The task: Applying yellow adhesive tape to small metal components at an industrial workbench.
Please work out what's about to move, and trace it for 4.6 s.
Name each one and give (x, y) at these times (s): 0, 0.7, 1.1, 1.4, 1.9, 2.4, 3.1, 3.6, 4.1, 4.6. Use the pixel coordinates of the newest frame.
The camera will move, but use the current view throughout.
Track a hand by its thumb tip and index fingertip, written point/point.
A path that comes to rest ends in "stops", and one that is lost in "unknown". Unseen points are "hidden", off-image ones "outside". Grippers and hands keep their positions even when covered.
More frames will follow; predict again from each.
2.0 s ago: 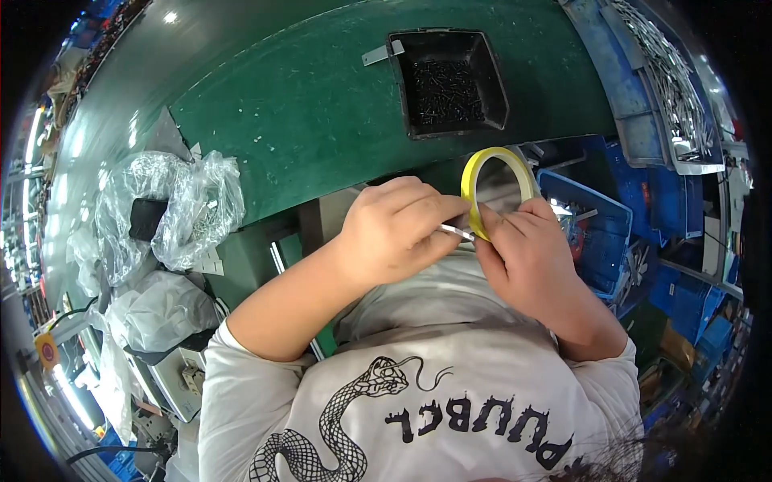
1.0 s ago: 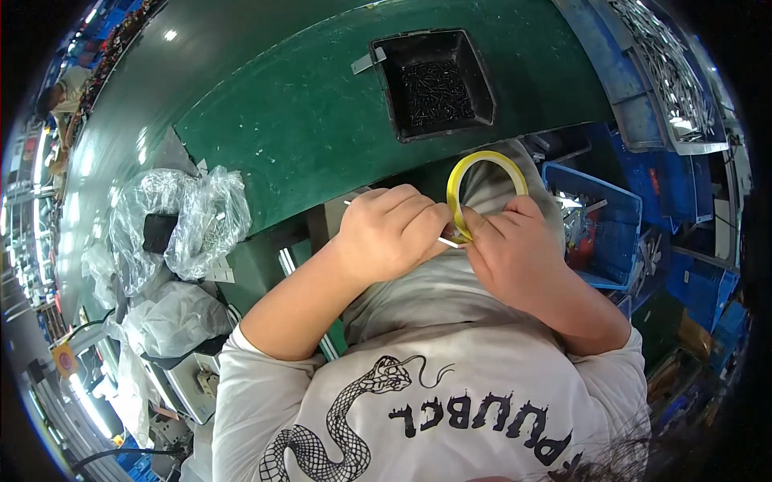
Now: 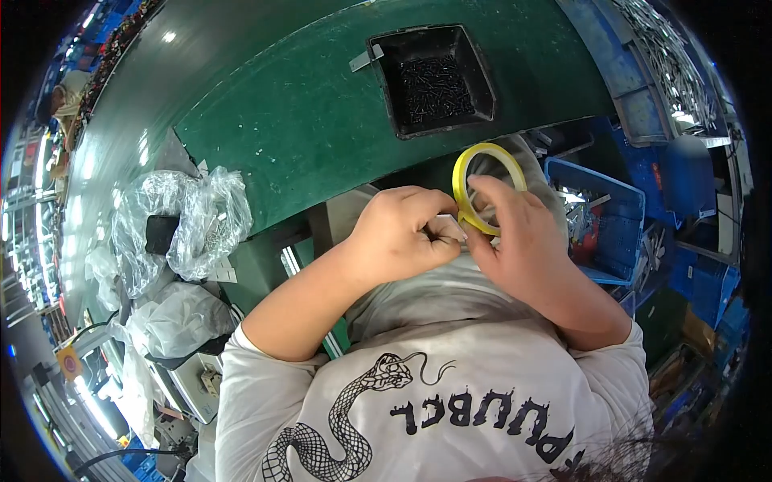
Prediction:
yellow tape roll: (490, 189) (482, 224) (478, 228) (482, 228) (494, 213) stops
flat silver metal strip: (443, 228) (438, 196) (437, 199) (439, 198) (445, 191) (449, 203) (449, 206) (441, 201) stops
left hand: (442, 231)/(447, 217) (439, 228)/(441, 227) (437, 230)/(438, 230) (442, 231)/(441, 230) (450, 205)/(454, 200) (461, 217)/(450, 210) (466, 216)/(446, 212) (454, 212)/(442, 219) (452, 210)/(444, 215) (445, 207)/(439, 213)
right hand: (471, 226)/(464, 191) (473, 231)/(464, 217) (462, 234)/(458, 228) (463, 236)/(462, 229) (478, 216)/(480, 211) (481, 207)/(483, 203) (479, 206)/(482, 203) (479, 209)/(474, 202) stops

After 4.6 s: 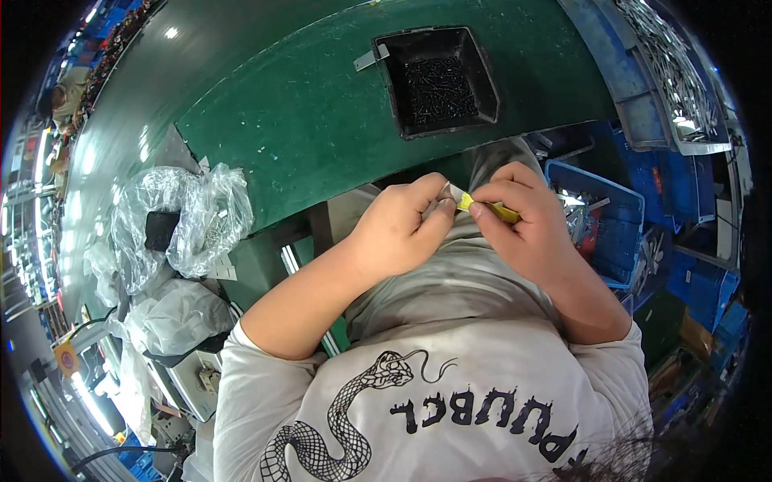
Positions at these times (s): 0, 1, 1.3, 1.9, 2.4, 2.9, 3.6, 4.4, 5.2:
yellow tape roll: (499, 212) (503, 209) (504, 210) (504, 212) (498, 219) (496, 220) (487, 191) (501, 210) (501, 204)
flat silver metal strip: (444, 198) (441, 198) (445, 204) (446, 206) (446, 212) (445, 215) (428, 201) (443, 212) (449, 199)
left hand: (447, 208)/(441, 213) (460, 213)/(459, 201) (460, 219)/(458, 207) (458, 219)/(456, 209) (450, 221)/(449, 207) (448, 226)/(446, 208) (447, 211)/(443, 201) (461, 222)/(463, 202) (452, 209)/(462, 186)
right hand: (481, 209)/(478, 201) (481, 208)/(482, 203) (480, 208)/(479, 200) (479, 210)/(477, 202) (477, 215)/(474, 206) (469, 219)/(469, 211) (496, 190)/(500, 192) (480, 204)/(482, 202) (478, 202)/(482, 200)

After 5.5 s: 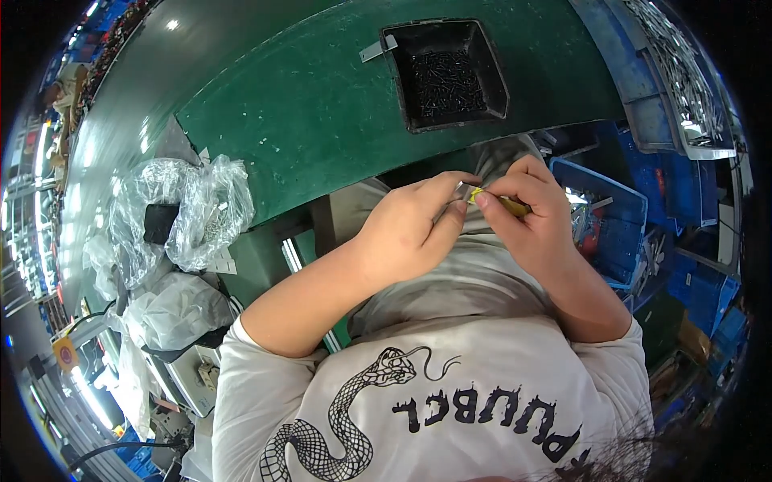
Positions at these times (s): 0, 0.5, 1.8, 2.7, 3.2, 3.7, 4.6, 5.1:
yellow tape roll: (508, 204) (507, 205) (502, 207) (486, 207) (494, 224) (488, 204) (493, 190) (501, 184)
flat silver metal strip: (457, 196) (456, 199) (447, 201) (416, 253) (416, 246) (415, 234) (432, 191) (434, 198)
left hand: (460, 208)/(471, 184) (461, 211)/(469, 187) (469, 214)/(453, 195) (441, 187)/(448, 205) (438, 187)/(441, 207) (453, 212)/(443, 210) (448, 188)/(442, 153) (452, 186)/(456, 160)
right hand: (483, 200)/(486, 196) (482, 201)/(487, 198) (495, 211)/(488, 184) (488, 229)/(463, 207) (491, 236)/(467, 207) (498, 234)/(464, 201) (499, 211)/(470, 184) (503, 206)/(478, 179)

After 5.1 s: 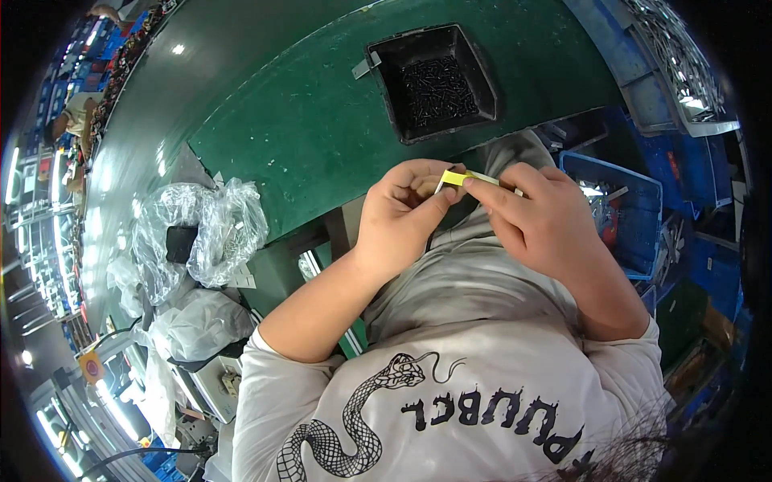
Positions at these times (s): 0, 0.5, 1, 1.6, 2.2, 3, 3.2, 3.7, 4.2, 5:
yellow tape roll: (497, 186) (509, 189) (509, 189) (501, 194) (499, 185) (493, 185) (486, 183) (449, 103) (419, 72) (419, 64)
flat silver metal strip: (434, 205) (432, 220) (429, 224) (434, 195) (431, 215) (431, 212) (418, 223) (367, 131) (354, 121) (348, 117)
left hand: (450, 191)/(452, 166) (446, 193)/(452, 170) (442, 187)/(449, 167) (447, 197)/(435, 171) (437, 183)/(444, 165) (435, 184)/(438, 174) (440, 183)/(436, 175) (391, 110)/(380, 111) (373, 75)/(364, 77) (358, 59)/(351, 64)
right hand: (501, 207)/(472, 183) (511, 206)/(486, 185) (515, 209)/(485, 185) (504, 212)/(472, 186) (506, 208)/(476, 182) (498, 206)/(467, 182) (486, 209)/(457, 186) (440, 146)/(412, 110) (412, 103)/(397, 77) (416, 95)/(394, 67)

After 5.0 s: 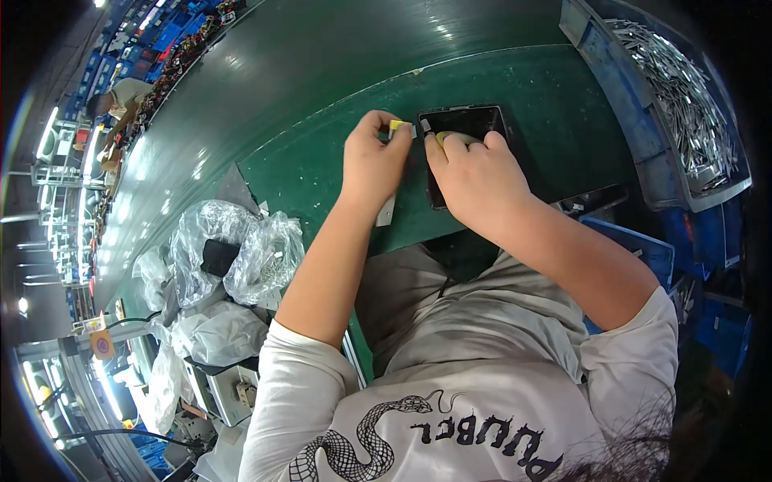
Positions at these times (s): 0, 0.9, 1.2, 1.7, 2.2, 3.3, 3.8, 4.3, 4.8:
yellow tape roll: (458, 141) (588, 204) (592, 213) (563, 168) stops
flat silver metal strip: (391, 177) (392, 248) (389, 254) (393, 267) (450, 302) (663, 108) hidden hidden hidden
flat silver metal strip: hidden hidden hidden hidden hidden hidden hidden (676, 94) (564, 249)
left hand: (406, 126)/(399, 129) (381, 201)/(383, 199) (380, 202)/(378, 199) (378, 212)/(374, 217) (437, 289)/(457, 270) (451, 281)/(449, 255) (452, 292)/(454, 258) (459, 292)/(458, 261) (484, 304)/(497, 258)
right hand: (453, 169)/(437, 139) (565, 234)/(560, 234) (559, 244)/(557, 241) (547, 203)/(533, 179) (446, 321)/(443, 297) (681, 131)/(683, 126) (658, 118)/(650, 103) (672, 90)/(677, 86) (539, 251)/(554, 248)

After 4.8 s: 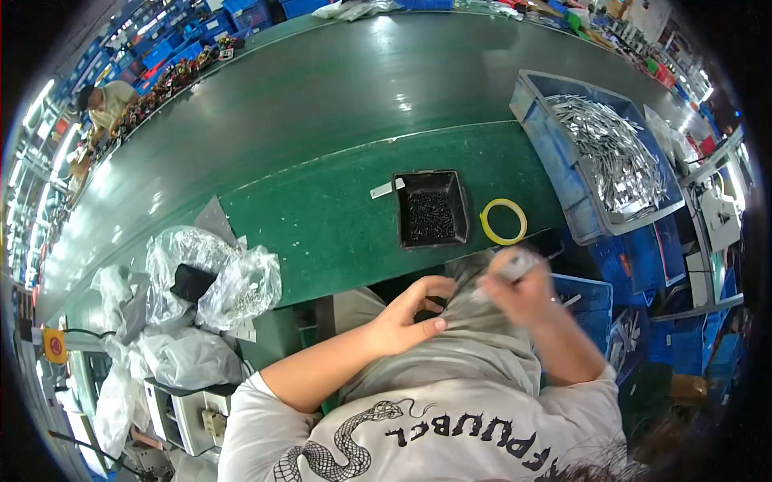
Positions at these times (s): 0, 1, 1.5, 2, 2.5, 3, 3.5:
yellow tape roll: (504, 222) (501, 237) (465, 287) (459, 286) (454, 290) (458, 286) (462, 283)
flat silver metal strip: (507, 272) (429, 294) (429, 302) (432, 296) (428, 296) (425, 294) (407, 324)
left hand: (444, 326)/(452, 289) (432, 292)/(438, 303) (434, 303)/(444, 297) (432, 307)/(433, 306) (438, 299)/(443, 309) (436, 296)/(436, 313) (424, 288)/(421, 322)
right hand: (487, 276)/(498, 273) (507, 251)/(509, 246) (473, 304)/(476, 295) (467, 303)/(471, 296) (462, 307)/(465, 298) (457, 311)/(460, 299) (467, 317)/(450, 300)

